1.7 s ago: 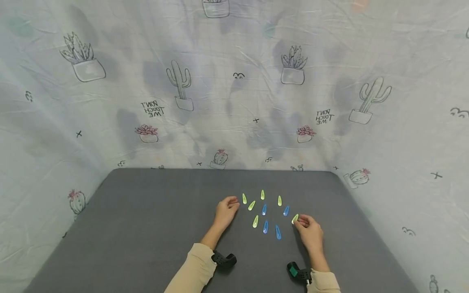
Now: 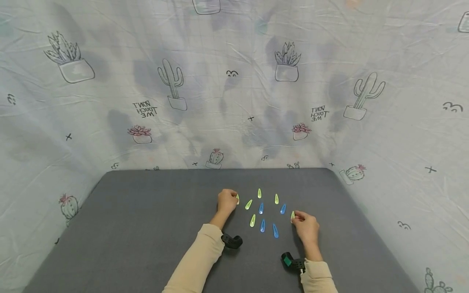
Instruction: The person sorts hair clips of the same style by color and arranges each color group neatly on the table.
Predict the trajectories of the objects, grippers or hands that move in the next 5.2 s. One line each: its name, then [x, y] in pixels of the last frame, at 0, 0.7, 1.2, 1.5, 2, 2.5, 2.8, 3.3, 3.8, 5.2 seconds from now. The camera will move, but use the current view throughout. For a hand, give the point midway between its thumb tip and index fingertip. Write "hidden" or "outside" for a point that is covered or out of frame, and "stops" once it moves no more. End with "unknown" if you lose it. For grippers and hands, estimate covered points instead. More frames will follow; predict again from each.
light green snap hair clip: [237, 199] [227, 203] [207, 204] [204, 205] stops
light green snap hair clip: [292, 216] [292, 216] [292, 216] [292, 216] [292, 215] [288, 209] [265, 209] [231, 206] [212, 206] [206, 205]
left hand: [234, 197] [224, 202] [204, 202] [200, 203] stops
right hand: [293, 217] [293, 217] [293, 216] [293, 216] [293, 215] [288, 209] [265, 209] [230, 205] [210, 205] [206, 204]

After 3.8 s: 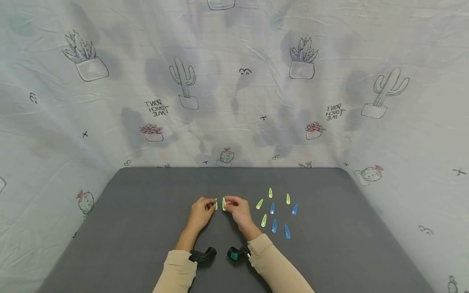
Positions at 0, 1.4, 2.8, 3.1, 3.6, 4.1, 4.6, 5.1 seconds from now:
right hand: [222, 204] [217, 203] [243, 211] [252, 216] [262, 221] stops

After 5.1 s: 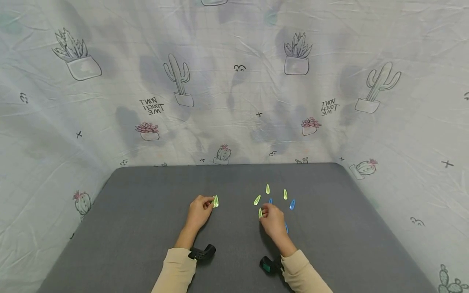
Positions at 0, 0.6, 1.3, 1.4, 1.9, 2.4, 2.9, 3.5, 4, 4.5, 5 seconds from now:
light green snap hair clip: [260, 213] [254, 209] [241, 207] [237, 206] [225, 205] [222, 199] stops
right hand: [261, 215] [253, 209] [238, 207] [236, 207] [224, 205] [220, 199] [219, 199] [221, 197] [223, 199] [237, 201] [255, 201]

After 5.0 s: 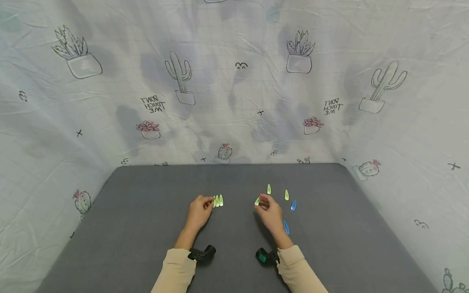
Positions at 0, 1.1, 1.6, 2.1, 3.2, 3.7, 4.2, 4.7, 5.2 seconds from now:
light green snap hair clip: [257, 201] [258, 200] [254, 197] [250, 198] [228, 201] [225, 200] stops
right hand: [256, 202] [256, 200] [252, 198] [248, 198] [227, 200] stops

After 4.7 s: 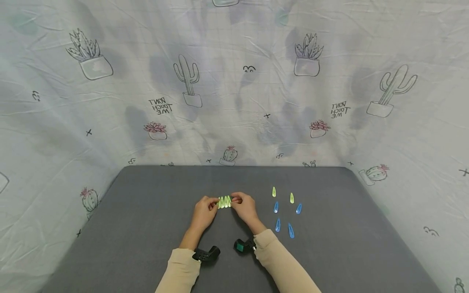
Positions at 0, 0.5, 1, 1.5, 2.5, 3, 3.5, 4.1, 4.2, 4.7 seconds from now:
right hand: [229, 201] [229, 200] [242, 200] [271, 198] [295, 197] [292, 196] [293, 196] [295, 194] [294, 194] [286, 196]

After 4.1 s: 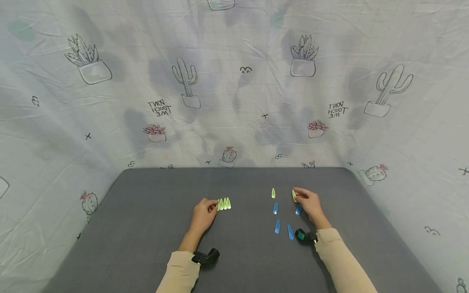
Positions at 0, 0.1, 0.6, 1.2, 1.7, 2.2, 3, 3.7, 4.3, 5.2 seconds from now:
light green snap hair clip: [294, 195] [293, 195] [285, 197] [259, 204] [241, 208] [235, 205] [233, 203] stops
right hand: [293, 194] [293, 194] [284, 197] [258, 203] [240, 208] [234, 205] [231, 201] [231, 201] [232, 201] [248, 198]

